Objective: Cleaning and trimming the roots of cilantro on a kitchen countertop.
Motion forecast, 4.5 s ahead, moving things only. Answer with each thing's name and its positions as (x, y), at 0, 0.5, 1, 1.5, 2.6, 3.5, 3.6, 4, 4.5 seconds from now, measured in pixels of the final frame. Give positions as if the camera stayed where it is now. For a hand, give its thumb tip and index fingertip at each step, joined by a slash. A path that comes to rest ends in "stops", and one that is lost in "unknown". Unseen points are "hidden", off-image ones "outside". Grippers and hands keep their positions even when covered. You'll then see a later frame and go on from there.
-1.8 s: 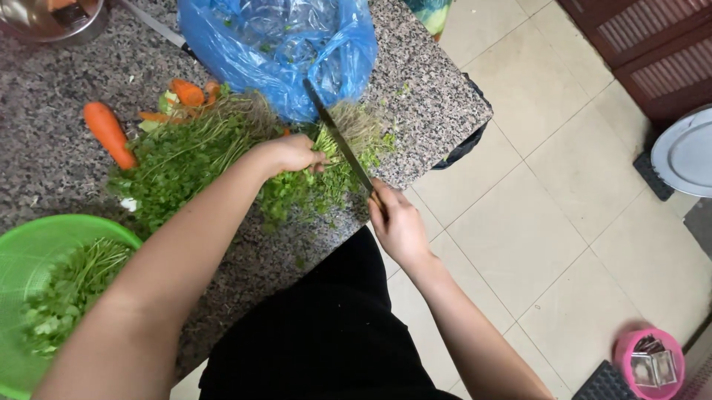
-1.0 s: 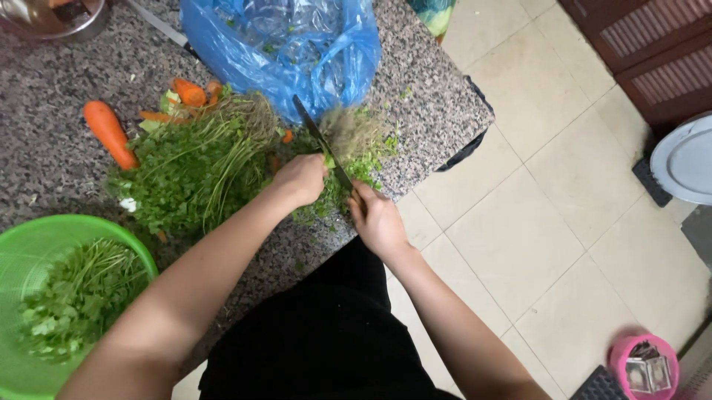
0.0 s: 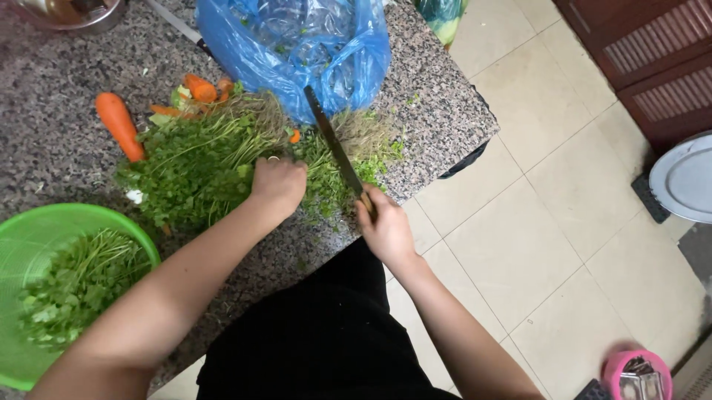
wooden-handled kitchen knife: (345, 166) (328, 180) (334, 166) (347, 164) (343, 163) (407, 150) stops
small bunch of cilantro: (284, 178) (275, 178) (275, 178) (281, 174) (286, 184) (283, 211) (286, 212) (291, 214) (292, 209)
left hand: (292, 182)/(291, 179) (289, 181)/(285, 173) (287, 173)/(287, 167) (294, 166)/(291, 154) (305, 183)/(307, 167) (285, 193)/(302, 181) (291, 195)/(295, 178) (298, 209)/(288, 171) (296, 213)/(307, 217)
right hand: (358, 204)/(365, 185) (346, 212)/(347, 194) (351, 214)/(355, 195) (359, 209)/(365, 190) (353, 202)/(356, 186) (345, 164)/(345, 150) (315, 171)/(308, 162) (300, 174)/(307, 191) (320, 141)/(321, 135)

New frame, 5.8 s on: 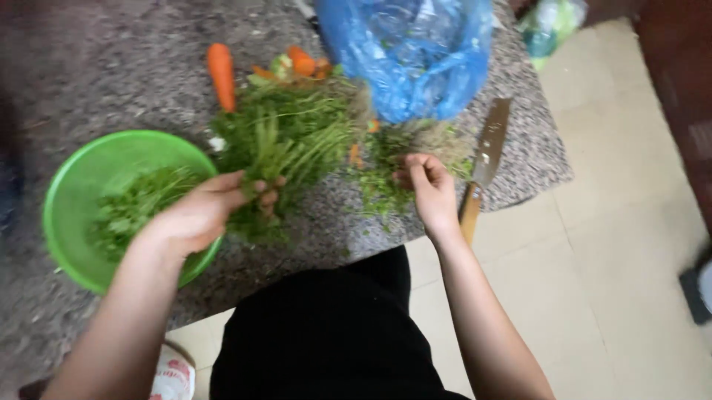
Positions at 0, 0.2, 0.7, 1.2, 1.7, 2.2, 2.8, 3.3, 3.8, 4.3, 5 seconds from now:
wooden-handled kitchen knife: (483, 172) (483, 172) (483, 172) (483, 172) (483, 172) (494, 174) (497, 181) (481, 175) (443, 176) (428, 168) (505, 178)
small bunch of cilantro: (263, 183) (181, 196) (151, 225) hidden hidden hidden hidden hidden hidden hidden hidden
small bunch of cilantro: hidden hidden hidden (303, 160) (323, 136) (331, 129) (328, 152) (392, 181) (392, 163) (395, 169) (377, 194)
left hand: (259, 193)/(276, 183) (180, 198)/(206, 181) (176, 223)/(150, 191) (219, 203)/(213, 180) (332, 160)/(328, 140) (333, 134)/(329, 126) (328, 119)/(327, 111) (413, 169)/(416, 168) (409, 156)/(397, 158) (406, 158)/(403, 156) (407, 180)/(391, 185)
right hand: (412, 159)/(405, 164) (397, 165)/(388, 167) (393, 173)/(385, 173) (381, 201)/(375, 200) (415, 180)/(408, 184) (488, 190)/(490, 190) (475, 198)/(503, 183) (473, 205)/(478, 196) (445, 215)/(453, 199) (431, 200)/(436, 190) (483, 194)/(504, 178)

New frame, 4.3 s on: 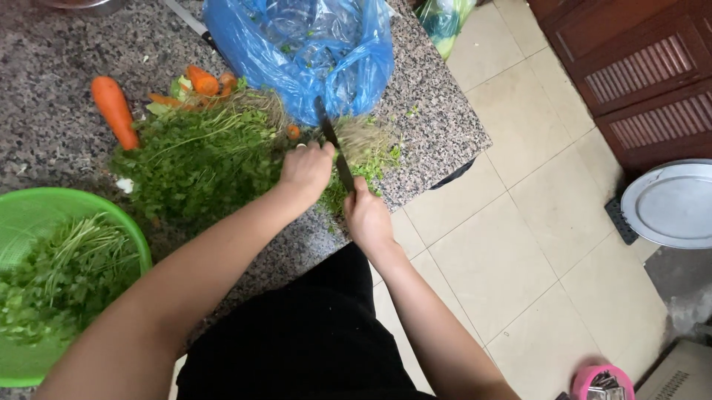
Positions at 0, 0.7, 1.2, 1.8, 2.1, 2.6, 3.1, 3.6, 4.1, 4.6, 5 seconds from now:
wooden-handled kitchen knife: (340, 164) (421, 157) (419, 146) stops
small bunch of cilantro: (311, 172) (293, 202) (296, 213) (296, 188) (291, 184) (287, 182) (284, 184) (288, 188) (289, 186) (293, 186) (295, 186)
left hand: (322, 159)/(320, 157) (322, 180)/(311, 189) (329, 199)/(314, 150) (310, 189)/(312, 198) (303, 186)/(304, 194) (299, 183)/(303, 191) (299, 185)/(306, 193) (300, 187)/(305, 201) stops
right hand: (354, 195)/(357, 184) (407, 177)/(422, 157) (317, 177)/(320, 188) (339, 147)/(339, 155) (380, 122)/(373, 144) (373, 128)/(373, 150) (352, 129)/(355, 148) (342, 137)/(330, 149) (363, 124)/(352, 143) (368, 133)/(362, 141) (383, 124)/(363, 133)

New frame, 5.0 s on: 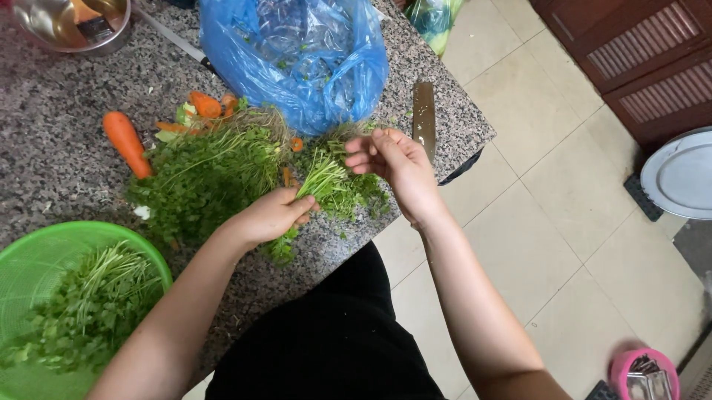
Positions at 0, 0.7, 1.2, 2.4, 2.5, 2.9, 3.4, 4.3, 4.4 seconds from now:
small bunch of cilantro: (303, 200) (302, 200) (300, 200) (74, 301) (86, 306) hidden hidden hidden hidden
left hand: (311, 200)/(315, 214) (311, 200)/(315, 215) (309, 201)/(314, 215) (77, 300)/(63, 306) (108, 308)/(65, 297) (123, 273)/(57, 242) (225, 173)/(206, 149) (218, 171)/(214, 163) (222, 175)/(217, 167)
right hand: (380, 132)/(362, 143) (388, 131)/(379, 146) (361, 146)/(348, 158) (346, 150)/(341, 164) (341, 154)/(335, 166) (345, 157)/(341, 172) (360, 166)/(351, 178) (243, 151)/(241, 152) (245, 150)/(242, 155)

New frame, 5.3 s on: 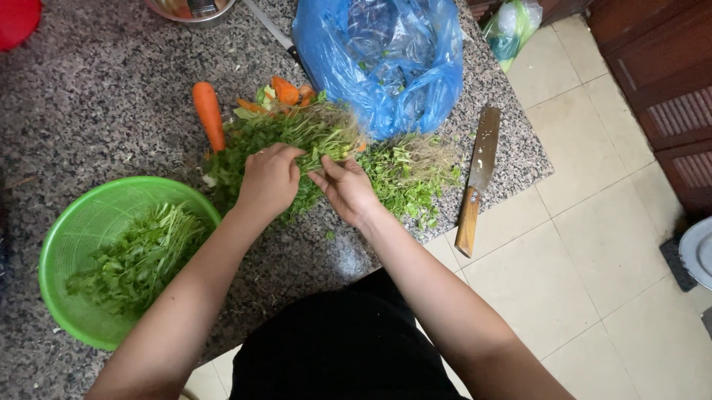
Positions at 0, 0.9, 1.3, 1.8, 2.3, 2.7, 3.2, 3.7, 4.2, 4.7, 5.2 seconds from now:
wooden-handled kitchen knife: (478, 180) (478, 180) (478, 180) (499, 189) (490, 173) (444, 190) (445, 174) (494, 176) (494, 181) stops
small bunch of cilantro: (306, 150) (279, 135) (227, 143) (378, 207) (393, 178) (393, 177) (385, 179) (389, 194) (392, 210) (376, 193) (379, 186)
left hand: (293, 165)/(298, 154) (276, 129)/(288, 126) (220, 122)/(245, 115) (397, 193)/(399, 203) (408, 178)/(391, 175) (395, 172)/(395, 165) (397, 176)/(388, 179) (409, 186)/(394, 193) (424, 211)/(415, 163) (387, 199)/(376, 186) (392, 191)/(380, 184)
right hand: (329, 157)/(328, 155) (327, 167)/(324, 140) (341, 183)/(339, 158) (487, 207)/(509, 199) (483, 217)/(491, 203) (450, 237)/(457, 215) (447, 220)/(452, 199) (480, 201)/(494, 180) (419, 186)/(418, 192) (482, 155)/(471, 155) (497, 137)/(476, 149)

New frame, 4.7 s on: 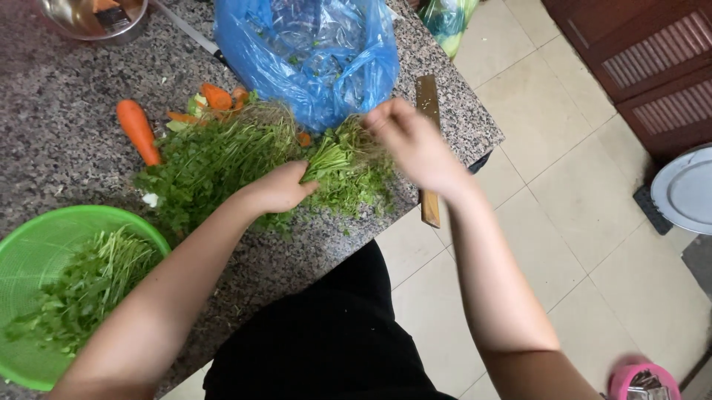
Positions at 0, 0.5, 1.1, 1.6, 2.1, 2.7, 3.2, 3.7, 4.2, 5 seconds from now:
small bunch of cilantro: (307, 180) (312, 173) (314, 170) (312, 169) (116, 222) (99, 286) hidden hidden hidden hidden
left hand: (317, 183)/(307, 173) (323, 175)/(314, 171) (304, 170)/(308, 164) (321, 167)/(318, 165) (136, 210)/(148, 192) (128, 308)/(88, 261) (194, 192)/(177, 163) (230, 153)/(213, 134) (240, 160)/(220, 149) (247, 171)/(233, 155)
right hand: (373, 119)/(370, 121) (397, 100)/(381, 116) (375, 104)/(367, 117) (375, 120)/(368, 135) (335, 140)/(329, 151) (335, 156)/(329, 166) (363, 163)/(354, 170) (367, 173)/(359, 181) (328, 182)/(322, 193) (265, 180)/(262, 167)

